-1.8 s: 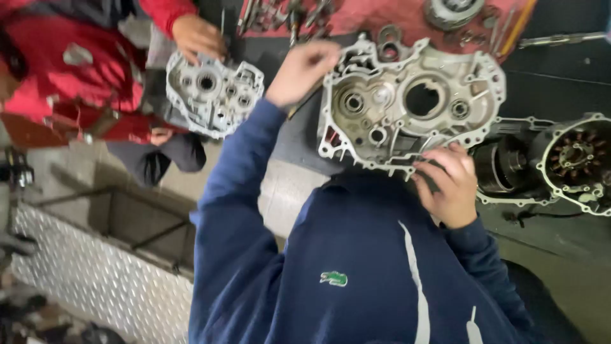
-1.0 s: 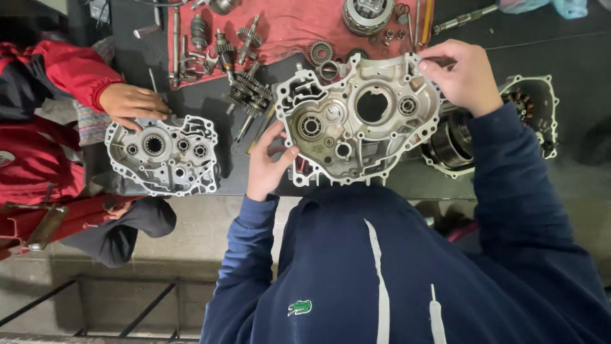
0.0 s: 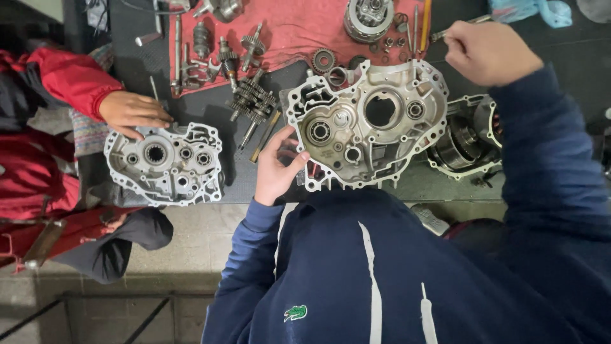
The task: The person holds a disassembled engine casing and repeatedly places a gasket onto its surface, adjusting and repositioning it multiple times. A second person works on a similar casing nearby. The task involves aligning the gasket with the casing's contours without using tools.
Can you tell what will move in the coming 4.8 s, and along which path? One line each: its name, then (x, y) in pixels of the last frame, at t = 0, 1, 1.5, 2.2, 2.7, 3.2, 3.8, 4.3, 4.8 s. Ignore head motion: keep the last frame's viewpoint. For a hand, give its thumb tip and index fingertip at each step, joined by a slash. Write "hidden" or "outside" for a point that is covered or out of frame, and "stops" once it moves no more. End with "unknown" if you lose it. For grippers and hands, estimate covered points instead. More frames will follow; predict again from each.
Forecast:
left hand: (307, 154)/(293, 127) (315, 191)/(295, 155) (329, 188)/(308, 159) (329, 188)/(307, 160) (330, 186)/(308, 158) (335, 196)/(329, 177) (322, 190)/(316, 178) (321, 178)/(318, 176) (325, 179)/(320, 185)
right hand: (447, 51)/(457, 47) (436, 124)/(437, 126) (412, 156)/(411, 131) (421, 151)/(429, 130) (415, 156)/(410, 140) (405, 158)/(403, 136) (405, 154)/(430, 145) stops

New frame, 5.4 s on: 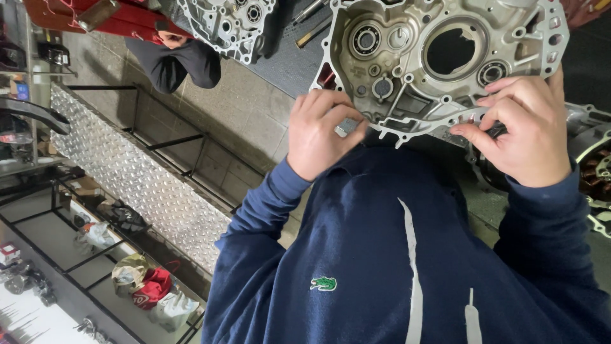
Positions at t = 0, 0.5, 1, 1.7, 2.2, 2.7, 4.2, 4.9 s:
left hand: (363, 122)/(355, 120) (374, 135)/(375, 126) (378, 131)/(373, 130) (372, 138)/(380, 121) (378, 134)/(380, 121) (377, 131)/(374, 127) (377, 134)/(375, 129) (376, 131)/(380, 120)

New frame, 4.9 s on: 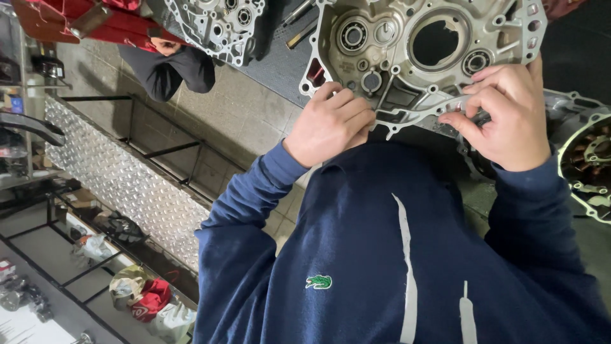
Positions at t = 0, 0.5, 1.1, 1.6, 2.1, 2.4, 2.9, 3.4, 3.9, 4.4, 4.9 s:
large silver engine crankcase half: (421, 54) (422, 53) (424, 54) (425, 54) (424, 55) (424, 55) (426, 55) (413, 54) (405, 55) (403, 57) (401, 60)
left hand: (366, 127)/(370, 116) (360, 129)/(364, 117) (367, 127)/(371, 117) (368, 133)/(375, 123) (369, 131)/(376, 120) (367, 128)/(377, 119) (362, 121)/(358, 112) (359, 121)/(350, 111) stops
right hand: (444, 120)/(475, 114) (445, 120)/(476, 112) (446, 123)/(477, 115) (447, 123)/(480, 117) (447, 121)/(482, 117) (448, 122)/(486, 118) (441, 124)/(457, 118) (370, 117)/(381, 112) (372, 117)/(380, 115) (371, 120)/(380, 115) (430, 109)/(413, 112)

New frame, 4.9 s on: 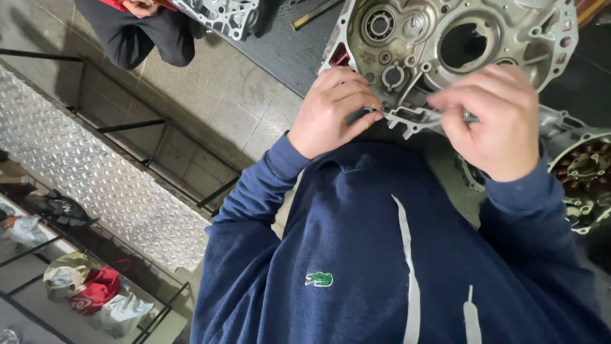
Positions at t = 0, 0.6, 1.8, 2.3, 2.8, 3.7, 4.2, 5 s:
large silver engine crankcase half: (447, 53) (455, 55) (463, 50) (459, 49) (447, 50) (450, 50) (456, 50) (454, 47)
left hand: (378, 117)/(376, 104) (406, 108)/(391, 106) (392, 113)/(387, 102) (359, 159)/(368, 141) (362, 159)/(368, 143) (386, 127)/(379, 114) (400, 111)/(395, 104) (395, 113)/(393, 97)
right hand: (461, 107)/(443, 108) (463, 128)/(481, 134) (456, 126)/(468, 130) (409, 105)/(418, 108) (402, 111)/(414, 111) (424, 154)/(440, 150) (412, 139)/(420, 120) (397, 148)/(413, 115)

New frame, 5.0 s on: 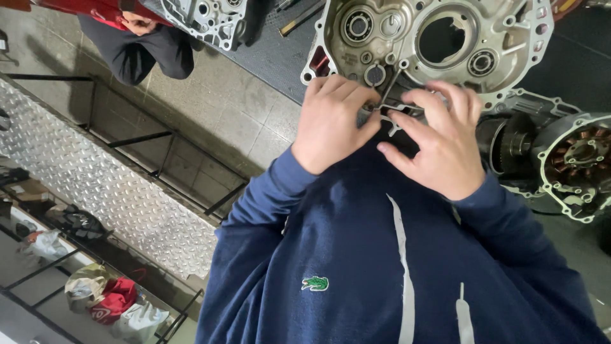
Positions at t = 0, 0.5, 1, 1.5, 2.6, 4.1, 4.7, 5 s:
left hand: (377, 115)/(373, 100) (376, 124)/(372, 107) (376, 127)/(371, 112) (375, 128)/(372, 113) (377, 128)/(369, 115) (376, 129)/(369, 118) (384, 115)/(375, 112) (384, 115)/(375, 111)
right hand: (382, 149)/(395, 117) (367, 165)/(388, 116) (372, 158)/(387, 117) (389, 145)/(400, 116) (363, 171)/(386, 113) (367, 166)/(386, 119) (403, 172)/(409, 165) (402, 170)/(411, 155)

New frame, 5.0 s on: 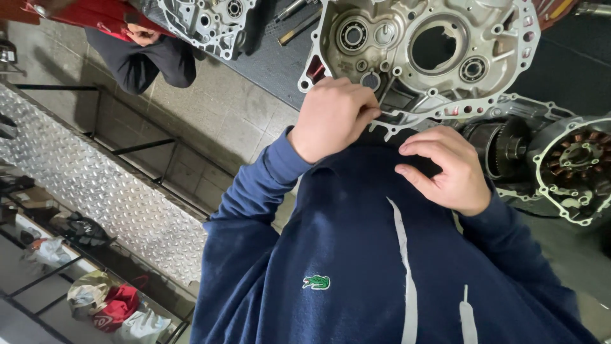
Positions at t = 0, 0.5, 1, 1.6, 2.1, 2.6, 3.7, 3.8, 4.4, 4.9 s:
large silver engine crankcase half: (419, 56) (418, 55) (424, 55) (453, 75) (527, 85) (510, 70) (438, 57) (431, 59) (425, 61) (425, 64)
left hand: (379, 113)/(370, 109) (353, 161)/(343, 155) (313, 104)/(292, 92) (317, 95)/(332, 43) (312, 164)/(313, 73) (340, 153)/(323, 64) (330, 108)/(326, 54) (330, 103)/(324, 54) (335, 94)/(332, 56) (338, 87)/(334, 58)
right hand: (397, 167)/(406, 152) (376, 113)/(381, 104) (464, 91)/(477, 103) (515, 122)/(508, 92) unknown

